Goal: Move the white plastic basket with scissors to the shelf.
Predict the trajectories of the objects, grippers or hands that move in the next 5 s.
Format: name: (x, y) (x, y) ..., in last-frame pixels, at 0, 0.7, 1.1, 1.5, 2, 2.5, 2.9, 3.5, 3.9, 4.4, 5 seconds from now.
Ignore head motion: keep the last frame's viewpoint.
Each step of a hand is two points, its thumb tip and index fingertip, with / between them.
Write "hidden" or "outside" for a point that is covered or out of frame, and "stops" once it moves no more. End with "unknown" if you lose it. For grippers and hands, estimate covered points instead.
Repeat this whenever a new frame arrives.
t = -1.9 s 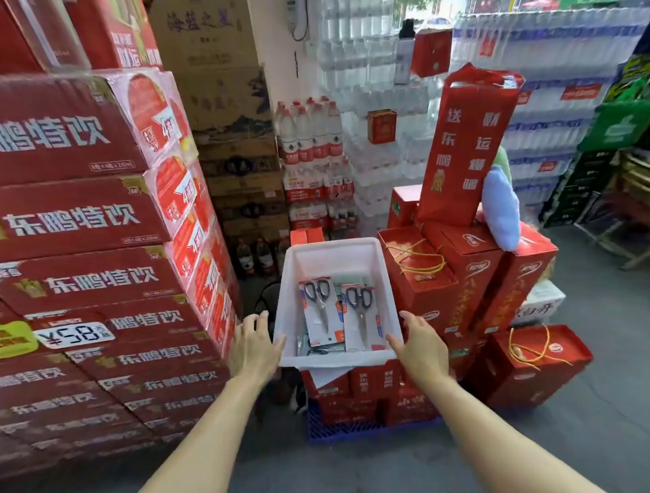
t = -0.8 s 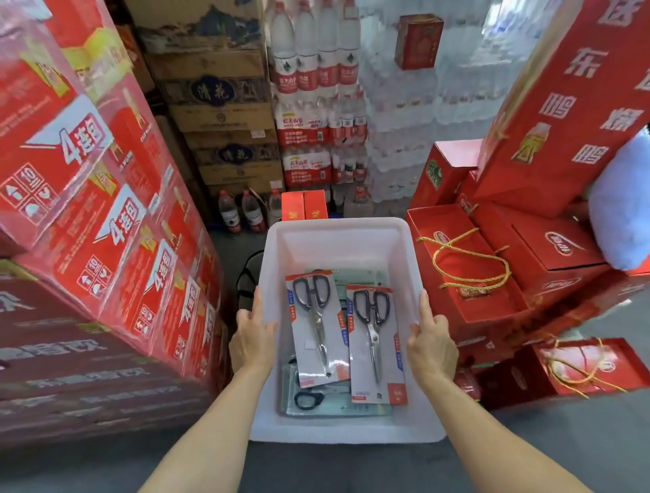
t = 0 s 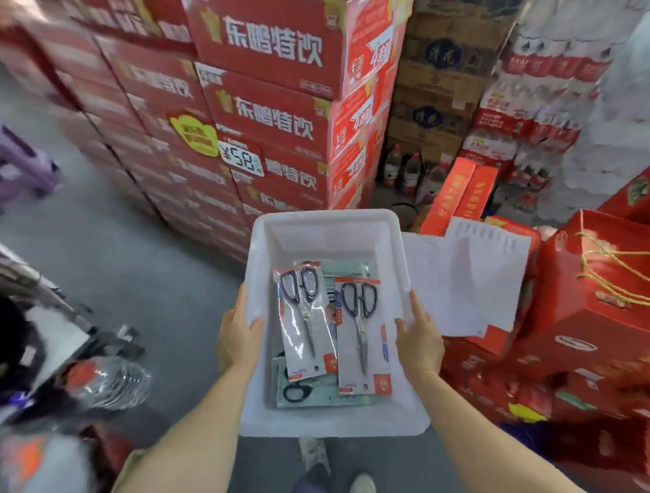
white plastic basket: (330, 323) (173, 270) (110, 215) (71, 174) (9, 139) outside outside outside outside outside outside
left hand: (260, 318)/(243, 281) (98, 304)/(59, 285) (40, 249)/outside (14, 205)/outside outside outside outside outside outside outside outside
right hand: (400, 316)/(417, 287) (238, 237)/(235, 207) (173, 184)/(169, 160) (124, 146)/(118, 125) (57, 115)/(51, 98) outside outside outside outside outside outside

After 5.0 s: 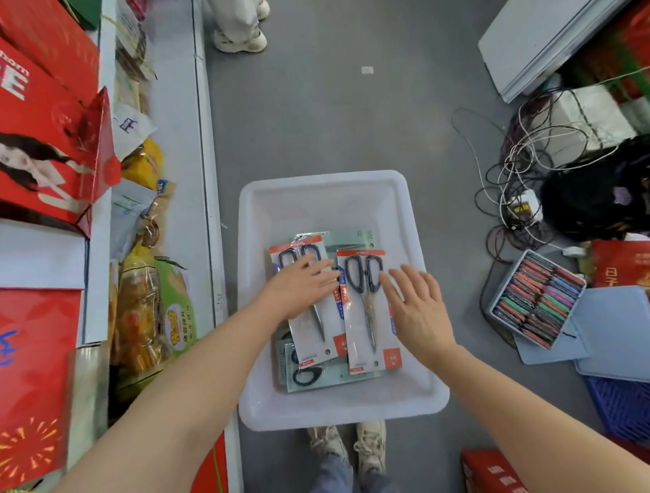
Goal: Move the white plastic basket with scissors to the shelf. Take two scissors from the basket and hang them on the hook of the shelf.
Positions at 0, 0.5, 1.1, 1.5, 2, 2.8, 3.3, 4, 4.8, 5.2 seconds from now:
scissors in red and white pack: (309, 302) (302, 298) (297, 211) (189, 205) hidden hidden hidden hidden hidden hidden
scissors in red and white pack: (368, 311) (368, 311) (364, 295) (365, 249) (132, 301) hidden hidden hidden hidden hidden
left hand: (297, 295)/(336, 275) (298, 266)/(299, 272) (261, 224)/(258, 225) (159, 231)/(155, 211) unknown
right hand: (406, 312)/(389, 274) (377, 320)/(350, 309) (380, 287)/(371, 293) (348, 229)/(340, 231) (216, 177)/(201, 192) unknown

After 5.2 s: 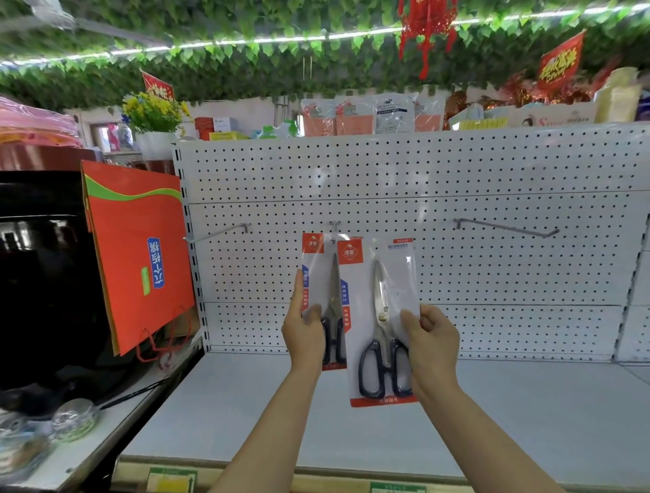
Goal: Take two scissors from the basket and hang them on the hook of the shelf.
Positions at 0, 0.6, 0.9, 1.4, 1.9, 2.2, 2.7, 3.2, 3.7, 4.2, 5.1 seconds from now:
scissors in red and white pack: (380, 321) (343, 311) (336, 309) (337, 296) (337, 286) stops
left hand: (315, 308)/(301, 270) (295, 278)/(290, 262) (334, 246)/(320, 215) (337, 261)/(324, 229) (336, 259)/(325, 227) (337, 267)/(320, 222) (339, 280)/(308, 237) (533, 383)/(504, 329) outside outside outside
right hand: (404, 313)/(402, 312) (368, 302)/(366, 302) (360, 303)/(356, 302) (355, 296)/(353, 297) (357, 287)/(354, 288) (360, 285)/(361, 279) (406, 302)/(421, 276) (619, 416)/(638, 373) outside unknown

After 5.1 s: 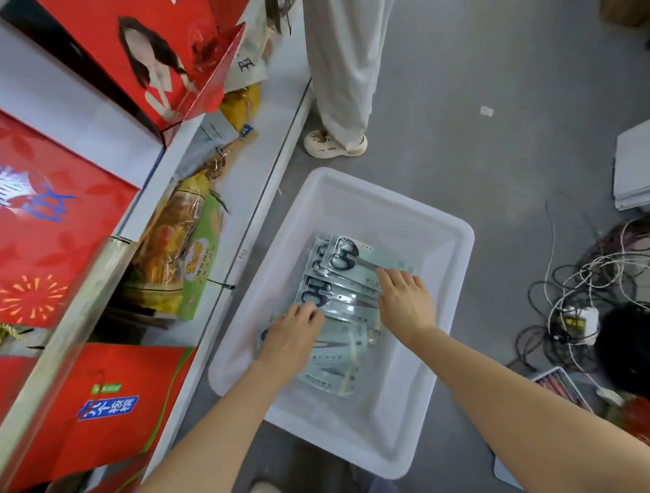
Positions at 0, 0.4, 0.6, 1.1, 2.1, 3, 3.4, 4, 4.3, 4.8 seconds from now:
scissors in pale green pack: (317, 346) (295, 306) (295, 306) (287, 299) hidden hidden hidden hidden hidden hidden
left hand: (304, 337)/(319, 316) (292, 306)/(284, 301) (292, 308)/(286, 298) (281, 301)/(277, 290) unknown
right hand: (393, 303)/(384, 279) (365, 270)/(373, 282) (367, 290)/(387, 265) (382, 286)/(389, 294) unknown

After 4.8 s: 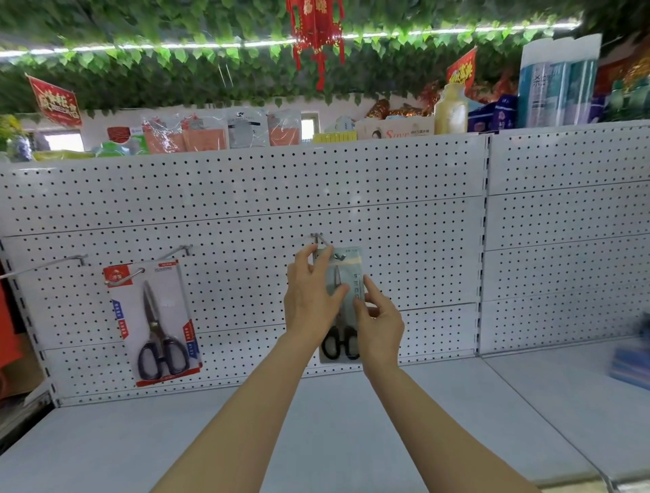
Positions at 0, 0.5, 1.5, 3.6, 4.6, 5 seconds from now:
scissors in pale green pack: outside outside outside outside outside (400, 428)
left hand: (346, 283)/(330, 245) (346, 281)/(323, 240) outside outside outside (389, 440)/(344, 374)
right hand: (359, 297)/(367, 272) (373, 299)/(384, 274) outside outside outside (551, 479)/(576, 425)

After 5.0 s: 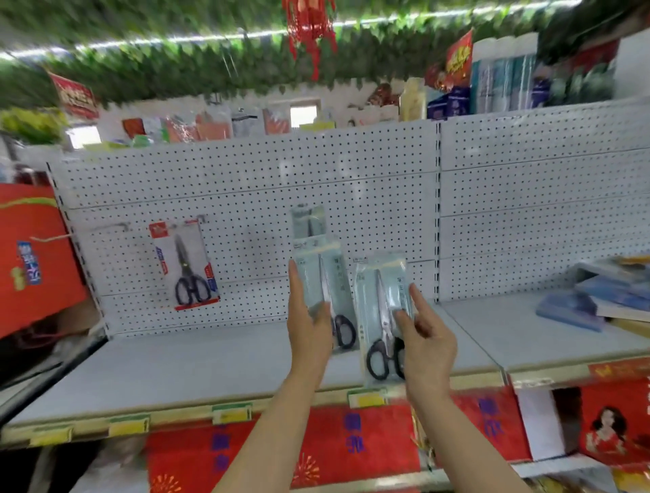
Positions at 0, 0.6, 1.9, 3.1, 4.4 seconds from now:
scissors in pale green pack: (327, 295) (307, 240) (300, 231) (301, 233) (302, 236)
scissors in pale green pack: (385, 320) (341, 251) (324, 237) (324, 240) (327, 235)
left hand: (322, 302)/(291, 258) (315, 253)/(288, 218) (311, 255)/(293, 222) stops
right hand: (398, 311)/(414, 285) (365, 259)/(377, 236) (353, 250)/(363, 230) (350, 254)/(360, 233) (353, 247)/(361, 226)

